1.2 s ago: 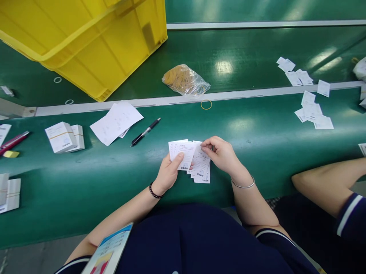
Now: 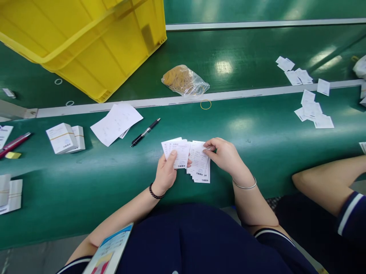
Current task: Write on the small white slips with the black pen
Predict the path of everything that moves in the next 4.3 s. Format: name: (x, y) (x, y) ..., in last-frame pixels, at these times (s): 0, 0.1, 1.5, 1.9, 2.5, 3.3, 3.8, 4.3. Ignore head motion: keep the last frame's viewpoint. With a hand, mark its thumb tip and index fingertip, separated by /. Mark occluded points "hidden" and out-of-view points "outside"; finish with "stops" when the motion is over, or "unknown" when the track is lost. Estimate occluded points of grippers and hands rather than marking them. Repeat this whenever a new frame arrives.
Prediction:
stack of small white slips: (176, 152) (180, 155) (185, 157) (185, 156) (185, 155) (162, 145) (184, 156) (187, 159)
left hand: (177, 149)/(183, 149) (181, 152)/(187, 152) (186, 156)/(191, 155) (189, 157)/(191, 154) (190, 158)/(190, 153) (167, 142)/(168, 138) (188, 158)/(188, 151) (194, 162)/(192, 155)
right hand: (205, 148)/(205, 149) (203, 147)/(204, 149) (198, 146)/(200, 149) (196, 149)/(198, 151) (195, 149)/(197, 153) (207, 149)/(206, 151) (195, 150)/(198, 153) (195, 150)/(197, 152)

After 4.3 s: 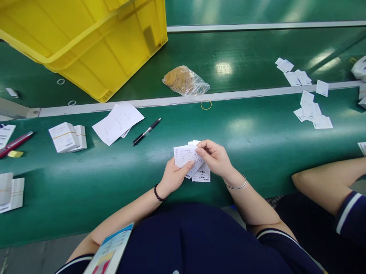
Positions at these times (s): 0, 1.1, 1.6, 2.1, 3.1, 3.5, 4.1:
stack of small white slips: (187, 158) (187, 157) (185, 155) (169, 147) (187, 157) (168, 147) (188, 158)
left hand: (194, 161)/(192, 154) (190, 157)/(193, 156) (191, 159)/(188, 153) (169, 148)/(178, 146) (193, 159)/(191, 156) (170, 147)/(178, 146) (191, 158)/(195, 158)
right hand: (195, 149)/(197, 152) (198, 147)/(201, 152) (195, 150)/(195, 149) (204, 149)/(206, 152) (196, 150)/(198, 154) (203, 150)/(208, 154) (196, 149)/(199, 154)

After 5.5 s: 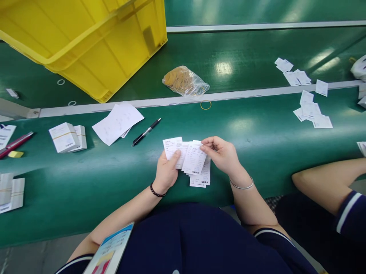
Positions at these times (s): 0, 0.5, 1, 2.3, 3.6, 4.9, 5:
stack of small white slips: (175, 151) (176, 148) (189, 157) (182, 179) (175, 176) (182, 179) (183, 180)
left hand: (181, 149)/(178, 144) (179, 148)/(172, 143) (191, 157)/(186, 153) unknown
right hand: (202, 147)/(202, 145) (207, 147)/(202, 145) (198, 152)/(197, 143) (179, 172)/(183, 155) (173, 180)/(183, 154) (190, 167)/(188, 164) (189, 168)/(186, 169)

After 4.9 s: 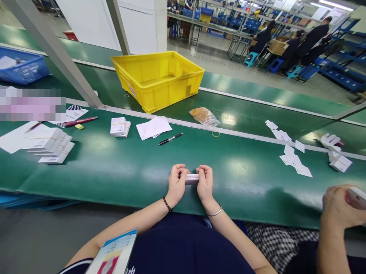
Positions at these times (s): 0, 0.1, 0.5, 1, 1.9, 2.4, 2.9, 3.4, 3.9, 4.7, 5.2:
stack of small white slips: (192, 178) (193, 178) (198, 185) (187, 171) (191, 166) (189, 169) (189, 169) (188, 168) (190, 150) (185, 148) (183, 150)
yellow rubber band: hidden hidden hidden hidden hidden hidden hidden hidden hidden (200, 137) (197, 152)
left hand: (187, 170)/(186, 168) (189, 172)/(188, 170) (196, 188)/(194, 171) (193, 176)/(196, 170) (193, 178)/(195, 162) (191, 179)/(195, 166) (190, 180)/(195, 165) (192, 179)/(195, 167) (192, 157)/(194, 146) (188, 153)/(191, 146) (186, 153)/(186, 143)
right hand: (200, 168)/(198, 169) (200, 167)/(196, 171) (201, 165)/(198, 169) (183, 185)/(191, 156) (187, 174)/(189, 153) (185, 177)/(183, 166) (183, 178)/(187, 156) (183, 177)/(181, 167) (196, 140)/(196, 134) (204, 134)/(203, 136) (204, 144)/(207, 151)

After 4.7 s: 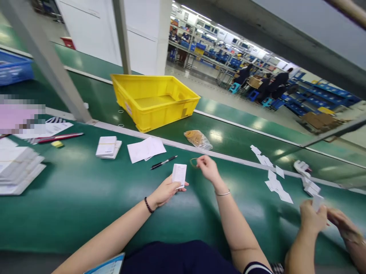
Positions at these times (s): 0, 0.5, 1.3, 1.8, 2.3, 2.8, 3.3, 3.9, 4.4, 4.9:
stack of small white slips: (179, 176) (176, 177) (186, 192) (186, 181) (183, 205) (164, 188) (114, 144) (109, 145) stops
yellow plastic bin: (156, 102) (156, 102) (156, 102) (156, 102) (156, 102) (156, 102) (156, 102) (173, 100) (191, 103) (187, 104)
yellow rubber band: (194, 162) (191, 180) hidden hidden hidden (164, 188) hidden hidden hidden hidden
banded bundle of white slips: hidden hidden hidden hidden hidden hidden hidden (160, 121) (171, 123) (168, 126)
left hand: (183, 183)/(185, 173) (181, 182)/(180, 169) (188, 197)/(189, 187) (185, 189)/(189, 175) (173, 214)/(182, 201) (152, 197)/(157, 181) (111, 143)/(108, 140) (151, 105)/(142, 101) (154, 119)/(150, 105) (154, 120)/(148, 106)
right hand: (198, 160)/(197, 162) (199, 172)/(202, 179) (185, 195)/(181, 183) (203, 193)/(194, 173) (185, 200)/(183, 196) (168, 179)/(170, 180) (166, 131)/(168, 119) (174, 122)/(177, 121) (181, 126)/(178, 125) (172, 124)/(170, 121)

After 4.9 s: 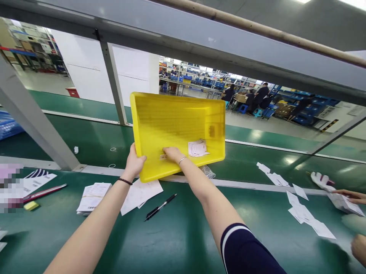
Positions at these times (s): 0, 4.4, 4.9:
banded bundle of white slips: (164, 157) hidden (132, 221)
bunch of loose white slips: (198, 148) hidden (208, 249)

